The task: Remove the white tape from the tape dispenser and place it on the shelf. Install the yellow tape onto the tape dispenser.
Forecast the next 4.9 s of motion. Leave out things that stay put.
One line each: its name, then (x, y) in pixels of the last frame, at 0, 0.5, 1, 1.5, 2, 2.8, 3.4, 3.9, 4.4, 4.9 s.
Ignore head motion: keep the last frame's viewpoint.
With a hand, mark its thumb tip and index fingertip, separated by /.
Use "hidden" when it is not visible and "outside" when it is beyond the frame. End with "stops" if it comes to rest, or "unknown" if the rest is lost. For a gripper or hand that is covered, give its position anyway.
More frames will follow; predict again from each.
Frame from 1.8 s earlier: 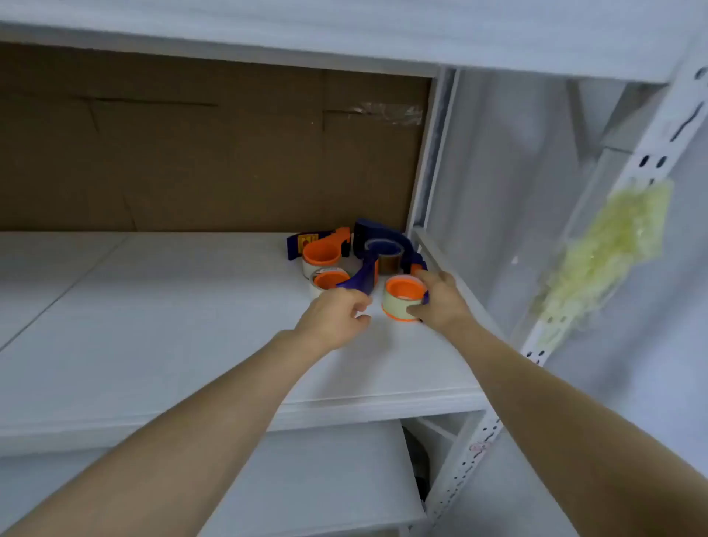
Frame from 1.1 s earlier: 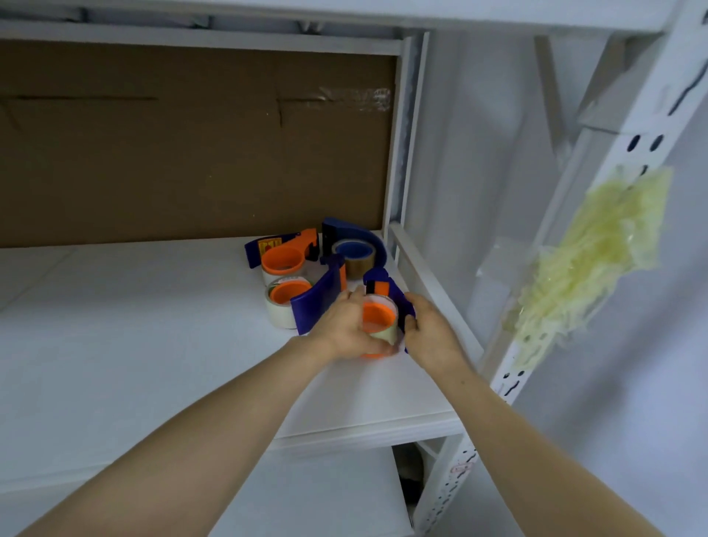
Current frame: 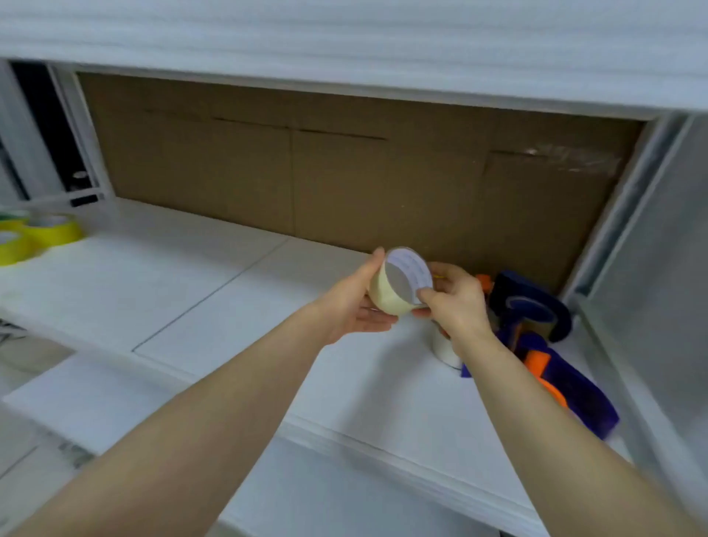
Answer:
white tape roll: (399, 281) (57, 271) (15, 218) (38, 183) (44, 201) outside hidden hidden hidden hidden
orange and blue tape dispenser: (562, 387) (562, 387) (562, 387) (562, 387) (562, 387) (562, 387) (562, 387) (562, 387) (538, 395) (560, 393)
yellow tape roll: hidden outside outside outside outside (0, 240) (84, 324) (329, 444) outside (617, 497)
left hand: (385, 248)/(400, 286) (20, 256)/(39, 276) outside outside outside outside (56, 297)/(53, 315) (283, 441)/(303, 445) (503, 442)/(519, 401) (542, 412)/(535, 392)
right hand: (422, 288)/(423, 266) (82, 264)/(86, 262) (41, 216)/(35, 221) (51, 179)/(60, 187) (68, 198)/(91, 200) (30, 215)/(36, 214) (56, 317)/(89, 312) (325, 468)/(358, 440) outside outside/(685, 466)

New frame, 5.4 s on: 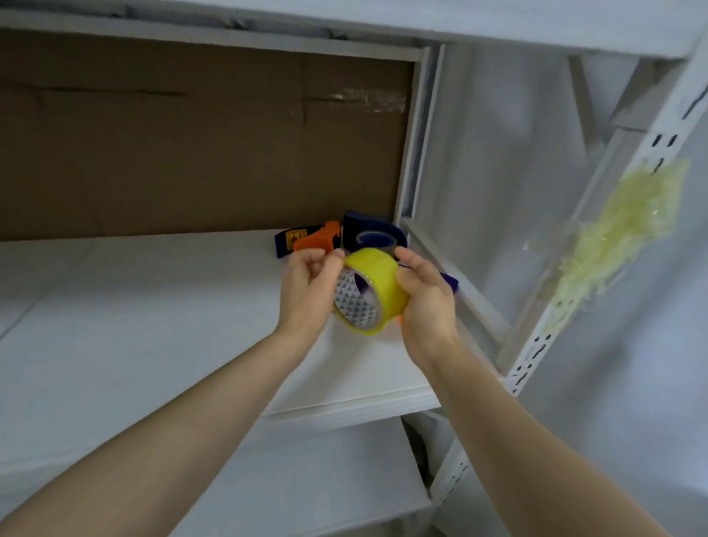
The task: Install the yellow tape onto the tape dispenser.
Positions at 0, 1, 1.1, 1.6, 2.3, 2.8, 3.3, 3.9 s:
yellow tape roll: (368, 290) (303, 314) (308, 318) (310, 313) (310, 309) (314, 303) stops
left hand: (336, 247)/(333, 256) (298, 306)/(303, 313) (305, 313)/(309, 312) (306, 308)/(309, 313) (307, 316)/(312, 296) (293, 299)/(301, 292) (301, 300)/(310, 294) (303, 305)/(311, 294)
right hand: (395, 274)/(392, 251) (314, 353)/(304, 329) (318, 353)/(311, 332) (316, 360)/(327, 345) (321, 321)/(316, 304) (312, 356)/(323, 339) (312, 340)/(312, 322) (318, 327)/(316, 315)

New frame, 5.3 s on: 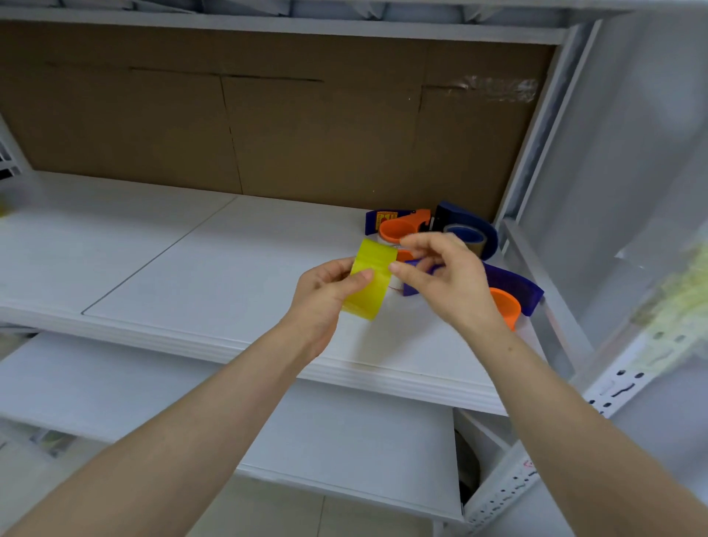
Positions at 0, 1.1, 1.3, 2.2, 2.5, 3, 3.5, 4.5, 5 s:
orange and blue tape dispenser: (508, 298) (508, 298) (508, 298) (493, 281) (461, 300) (443, 287) (415, 311) (413, 324) (420, 325)
yellow tape roll: (370, 278) (385, 294) (386, 308) (552, 286) (488, 301) (461, 292) (407, 293) (399, 318) (394, 324)
left hand: (373, 273)/(377, 262) (411, 305)/(388, 272) (404, 309)/(393, 272) (512, 335)/(480, 292) (463, 355)/(431, 287) (435, 317)/(428, 279) (420, 282)/(427, 273) (409, 297)/(416, 303) (410, 308)/(404, 307)
right hand: (389, 264)/(399, 239) (393, 259)/(392, 264) (408, 265)/(401, 270) (580, 288)/(572, 272) (490, 286)/(492, 273) (465, 255)/(458, 262) (419, 283)/(418, 269) (424, 270)/(424, 270) (425, 285)/(426, 289)

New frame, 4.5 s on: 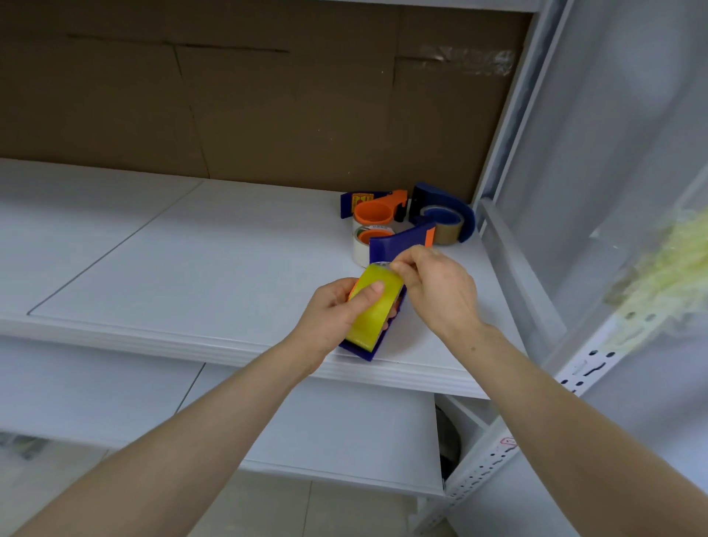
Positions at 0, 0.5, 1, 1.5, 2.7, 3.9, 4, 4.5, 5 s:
orange and blue tape dispenser: (374, 321) (382, 321) (378, 306) (369, 283) (365, 290) (360, 295) (361, 294) (355, 285) (351, 290)
yellow tape roll: (373, 307) (368, 313) (368, 311) (379, 305) (380, 309) (359, 318) (360, 319) (336, 317) (333, 324)
left hand: (382, 285)/(389, 290) (383, 296)/(378, 295) (381, 286)/(365, 305) (388, 314)/(382, 307) (394, 353)/(387, 323) (370, 319)/(363, 331) (370, 317)/(364, 331) (355, 285)/(351, 298) (341, 251)/(333, 247)
right hand: (397, 256)/(398, 255) (400, 271)/(402, 274) (403, 273)/(404, 276) (410, 253)/(406, 253) (397, 268)/(407, 270) (410, 249)/(419, 252) (405, 249)/(413, 254) (383, 241)/(388, 249) (364, 231)/(372, 240)

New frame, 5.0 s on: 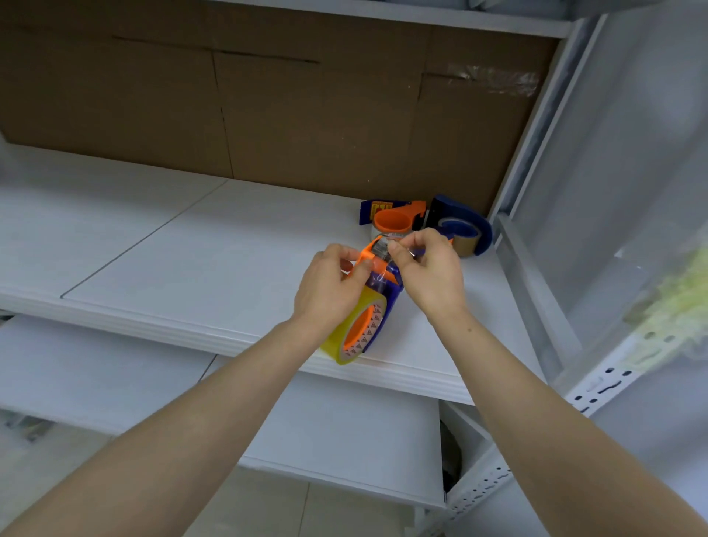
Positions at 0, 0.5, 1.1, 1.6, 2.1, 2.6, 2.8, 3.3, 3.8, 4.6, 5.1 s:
orange and blue tape dispenser: (375, 293) (376, 297) (376, 295) (379, 298) (387, 297) (390, 296) (391, 296) (397, 301) (396, 298) (401, 302) (401, 303)
yellow tape roll: (354, 326) (359, 331) (361, 329) (361, 327) (368, 326) (371, 324) (372, 326) (377, 327) stops
left hand: (366, 256)/(358, 251) (376, 270)/(362, 260) (384, 263)/(360, 257) (358, 255)/(350, 251) (375, 246)/(368, 288) (384, 258)/(375, 287) (387, 263)/(372, 282) (393, 260)/(374, 286) (408, 268)/(376, 289) (419, 274)/(381, 282) (419, 281)/(381, 279)
right hand: (390, 238)/(398, 247) (388, 251)/(398, 236) (385, 245)/(382, 238) (385, 242)/(394, 246) (393, 242)/(402, 245) (397, 252)/(410, 252) (399, 253)/(410, 253) (401, 243)/(419, 246) (406, 257)/(407, 255) (416, 254)/(417, 253) (420, 257)/(421, 257)

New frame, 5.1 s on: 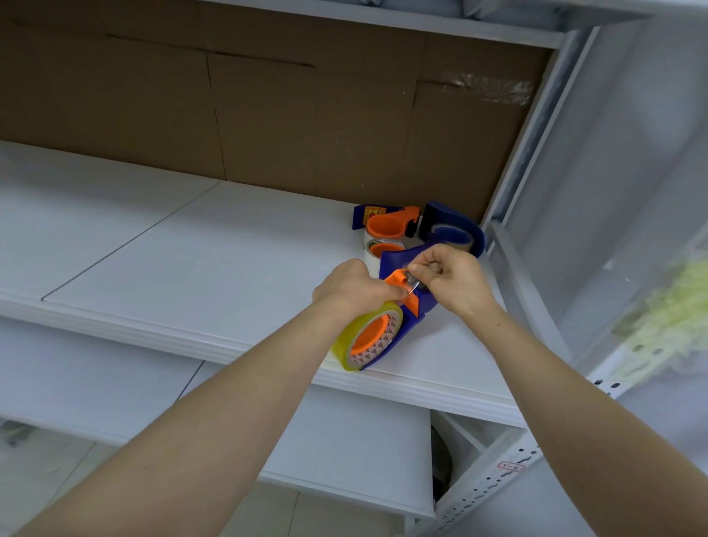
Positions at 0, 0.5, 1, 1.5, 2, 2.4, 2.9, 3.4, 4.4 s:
orange and blue tape dispenser: (391, 311) (389, 306) (391, 300) (388, 294) (380, 294) (372, 293) (370, 292) (356, 281) (310, 254)
yellow tape roll: (367, 334) (362, 329) (362, 322) (365, 320) (355, 322) (350, 321) (351, 319) (343, 309) (309, 276)
left hand: (410, 289)/(371, 286) (390, 279)/(374, 289) (381, 277)/(376, 277) (371, 277)/(372, 281) (373, 270)/(362, 282) (361, 269)/(354, 282) (357, 264)/(352, 279) (327, 251)/(327, 271) (295, 268)/(286, 266)
right hand: (411, 265)/(412, 264) (419, 254)/(417, 255) (425, 247)/(423, 249) (430, 234)/(429, 236) (421, 249)/(430, 248) (394, 285)/(392, 277) (386, 242)/(388, 241) (392, 259)/(381, 262) (385, 276)/(389, 260)

